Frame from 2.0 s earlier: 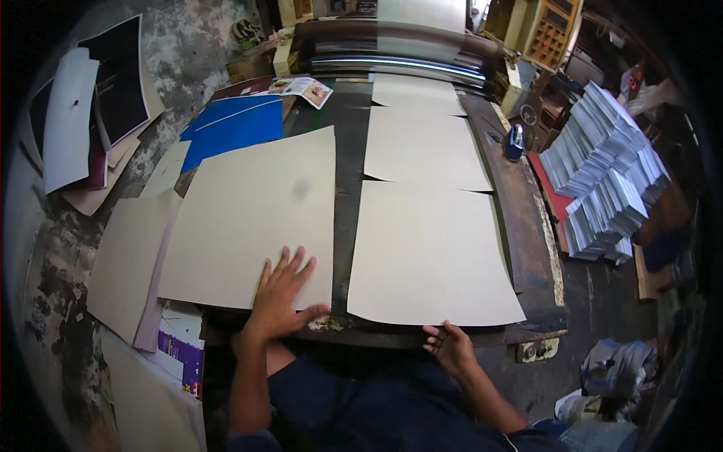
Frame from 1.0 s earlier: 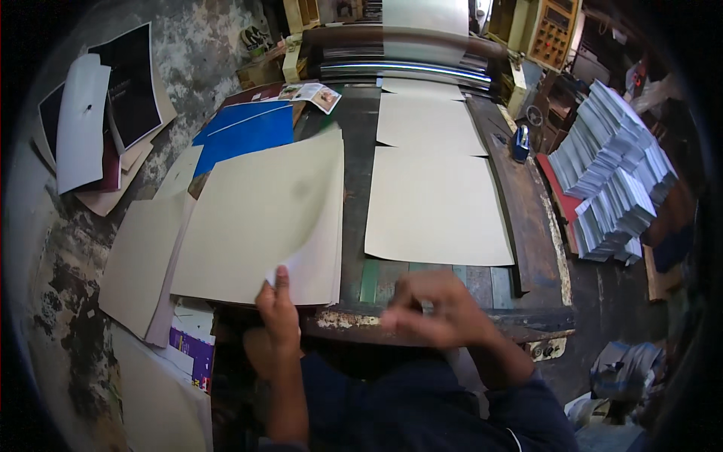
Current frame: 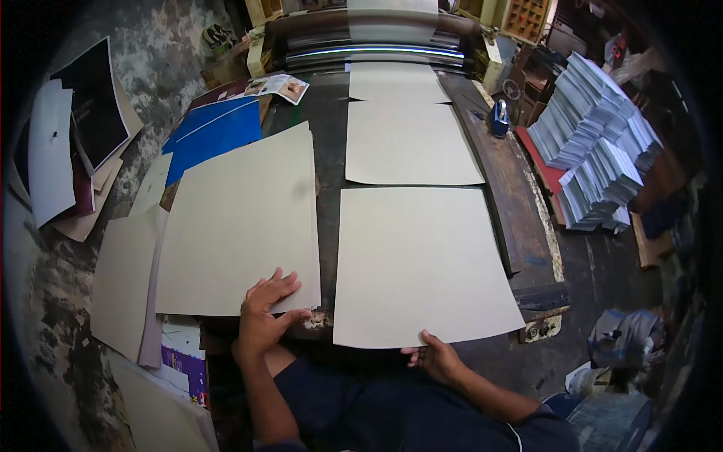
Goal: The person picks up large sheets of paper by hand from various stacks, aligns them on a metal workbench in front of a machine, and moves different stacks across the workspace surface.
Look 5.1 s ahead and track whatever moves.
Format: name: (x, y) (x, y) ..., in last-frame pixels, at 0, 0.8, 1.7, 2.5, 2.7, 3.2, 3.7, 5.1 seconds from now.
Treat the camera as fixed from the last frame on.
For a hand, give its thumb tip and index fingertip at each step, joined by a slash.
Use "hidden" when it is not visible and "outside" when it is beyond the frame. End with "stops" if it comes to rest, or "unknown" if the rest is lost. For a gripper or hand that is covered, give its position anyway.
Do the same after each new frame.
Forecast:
large cream paper sheet: (420, 262) (405, 150) stops
large cream paper sheet: (243, 226) (248, 224) (421, 268) (423, 244) (412, 227) (392, 108) stops
large cream paper sheet: hidden hidden (242, 230) (244, 229) (231, 233) (220, 237) (222, 236) (418, 212)
left hand: (310, 315)/(296, 284) (285, 293)/(297, 292) (314, 313)/(299, 281) (291, 285)/(297, 282) (287, 285)/(294, 285) (293, 284)/(299, 275) (260, 281)/(278, 274) (247, 277)/(265, 283)
right hand: (426, 328)/(410, 337) (438, 262)/(417, 268) (437, 340)/(430, 346) (436, 312)/(422, 317) (436, 295)/(424, 296) (501, 450)/outside outside (415, 263)/(398, 270)

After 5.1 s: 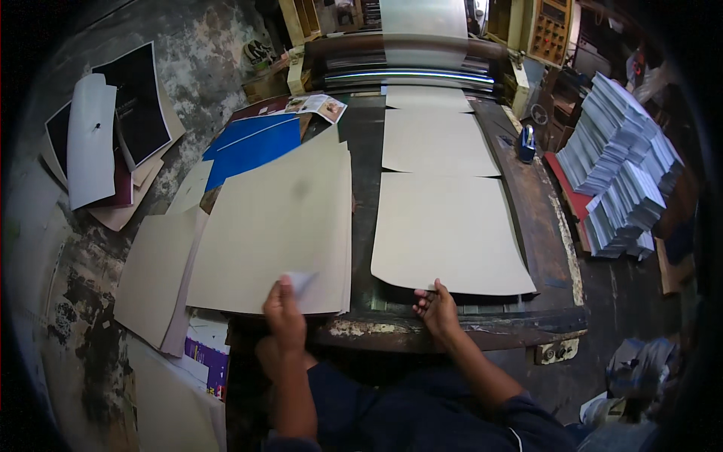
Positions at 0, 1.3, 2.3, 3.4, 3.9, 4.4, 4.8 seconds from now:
large cream paper sheet: (446, 232) (437, 106) stops
large cream paper sheet: (277, 226) (439, 272) (447, 238) (465, 141) stops
large cream paper sheet: hidden (285, 231) (277, 237) (449, 290) (451, 267) (460, 233) (460, 198)
large cream paper sheet: hidden hidden hidden (282, 240) (287, 235) (325, 236) (429, 258)
left hand: (284, 278)/(300, 286) (310, 272)/(303, 270) (307, 297)/(311, 299) (331, 321)/(321, 296) (323, 313)/(317, 295) (256, 296)/(262, 284) (347, 357)/(347, 342)
right hand: (441, 281)/(425, 287) (454, 340)/(440, 349) (456, 290)/(441, 293) (451, 349)/(436, 356) (452, 327)/(434, 337) (452, 289)/(434, 291) (442, 311)/(425, 307)

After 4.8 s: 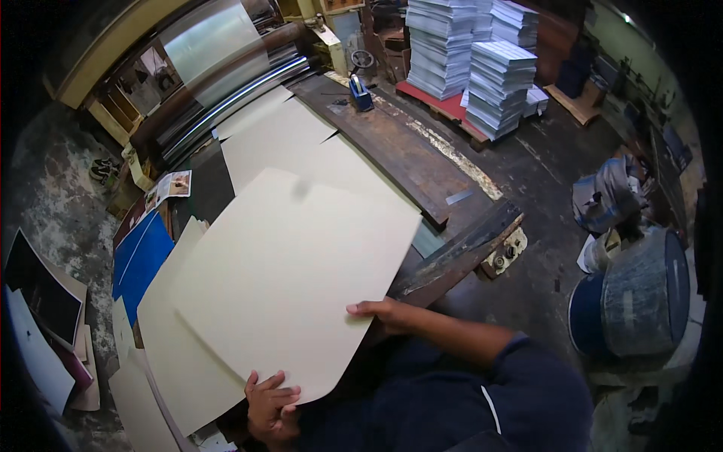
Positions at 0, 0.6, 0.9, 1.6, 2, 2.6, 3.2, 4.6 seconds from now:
large cream paper sheet: (299, 277) (333, 308) (331, 308) (315, 277) (285, 259) (162, 198) stops
large cream paper sheet: hidden (201, 334) (201, 334) (201, 334) (201, 334) (186, 343) (286, 282) (176, 170)
large cream paper sheet: hidden hidden hidden hidden hidden hidden (179, 358) (271, 289)
left hand: (285, 409)/(287, 392) outside outside outside (293, 386)/(236, 354) (250, 387)/(250, 379) (294, 391)/(264, 367) (299, 385)/(277, 367)
right hand: (351, 309)/(339, 312) (390, 329)/(384, 340) (393, 327)/(385, 340) (377, 282)/(365, 298) (360, 267)/(352, 279) (359, 266)/(348, 266) (360, 298)/(357, 308) (376, 294)/(371, 300)

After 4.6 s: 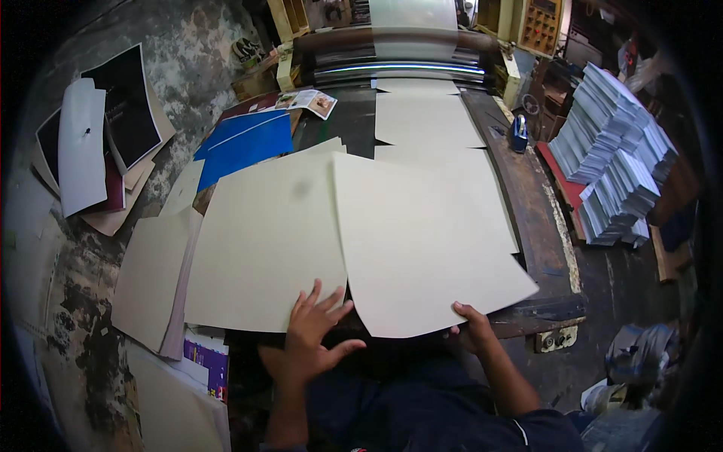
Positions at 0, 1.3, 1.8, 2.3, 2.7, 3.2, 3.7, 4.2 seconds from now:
large cream paper sheet: (424, 245) (446, 257) (401, 114) stops
large cream paper sheet: hidden hidden hidden hidden (424, 308) (417, 208) (437, 180) (437, 180)
large cream paper sheet: (269, 243) (280, 242) (278, 230) (421, 258) (448, 278) (451, 282) (447, 284) (442, 266)
left hand: (361, 339)/(351, 312) (331, 323)/(328, 307) (300, 326)/(313, 317) (376, 344)/(392, 343) (376, 319)/(394, 323) (381, 334)/(394, 334) (373, 332)/(387, 330) (370, 304)/(387, 308)
right hand: (455, 304)/(445, 306) (453, 309)/(435, 318) (459, 285)/(444, 286) (484, 301)/(467, 296) (487, 354)/(465, 339) (449, 340)/(434, 345) (453, 307)/(442, 305) (458, 331)/(448, 320)

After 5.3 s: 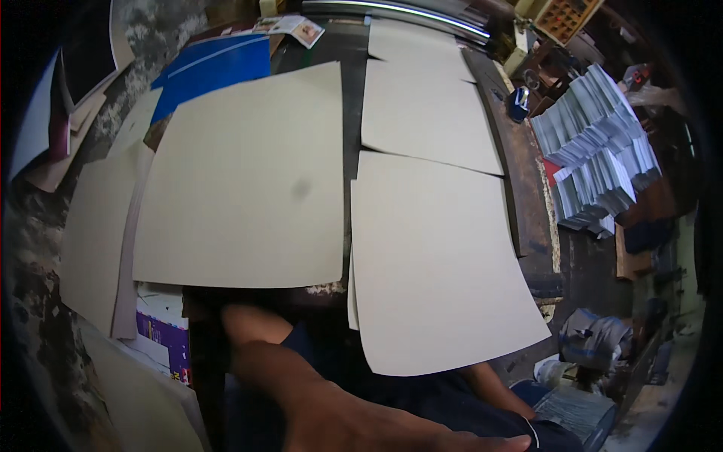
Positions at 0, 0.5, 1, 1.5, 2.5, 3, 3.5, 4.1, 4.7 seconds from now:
large cream paper sheet: (424, 169) hidden hidden hidden (578, 60) stops
large cream paper sheet: (438, 269) (413, 220) (405, 187) (406, 170) (498, 238) (510, 196) (488, 159) (552, 55) (552, 55)
large cream paper sheet: (246, 181) (246, 181) (246, 181) (246, 181) (246, 181) (246, 181) (248, 164) (431, 181) (482, 242)
left hand: outside/(518, 450) outside (238, 430)/outside (289, 411)/outside outside/(478, 413) (349, 306)/(324, 238) (292, 255)/(293, 248) (370, 299)/(362, 271) (324, 267)/(318, 248)
right hand: (451, 314)/(434, 321) (464, 270)/(446, 271) (455, 253)/(444, 249) (460, 232)/(452, 238) (451, 304)/(431, 309) (451, 252)/(435, 255) (442, 214)/(428, 214) (457, 241)/(438, 238) (440, 299)/(423, 304)

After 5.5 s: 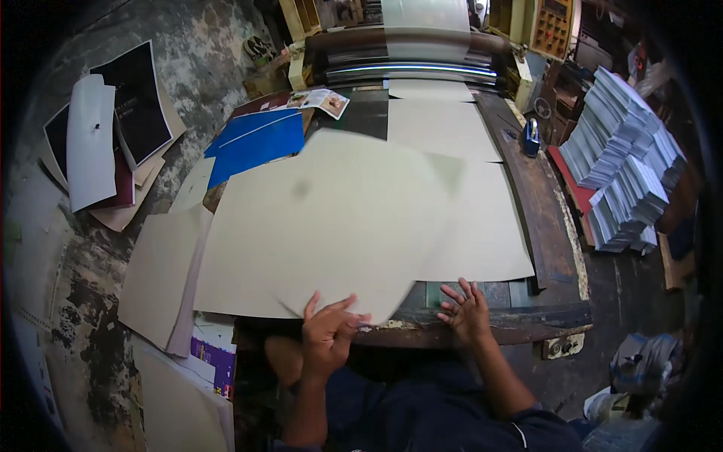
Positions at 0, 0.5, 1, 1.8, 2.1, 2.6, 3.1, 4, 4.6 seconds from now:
large cream paper sheet: (361, 226) (450, 270) (457, 288) (435, 247) (450, 173) stops
large cream paper sheet: hidden (284, 232) (291, 233) (259, 235) (349, 220) (448, 269) (457, 286) (456, 241) (443, 166)
large cream paper sheet: hidden hidden hidden hidden (286, 233) (286, 233) (286, 233) (285, 230) (454, 259)
left hand: (355, 314)/(360, 317) (359, 327)/(345, 287) (337, 295)/(337, 289) (295, 287)/(312, 283) (360, 318)/(363, 320) (362, 324)/(350, 293) (350, 315)/(341, 292) (305, 289)/(319, 292) (375, 320)/(357, 300)
right hand: (478, 283)/(454, 282) (470, 329)/(458, 334) (464, 355)/(450, 358) (479, 311)/(463, 313) (488, 304)/(471, 297) (476, 333)/(468, 332) (471, 349)/(458, 352) (481, 308)/(464, 308) (481, 318)/(472, 316)

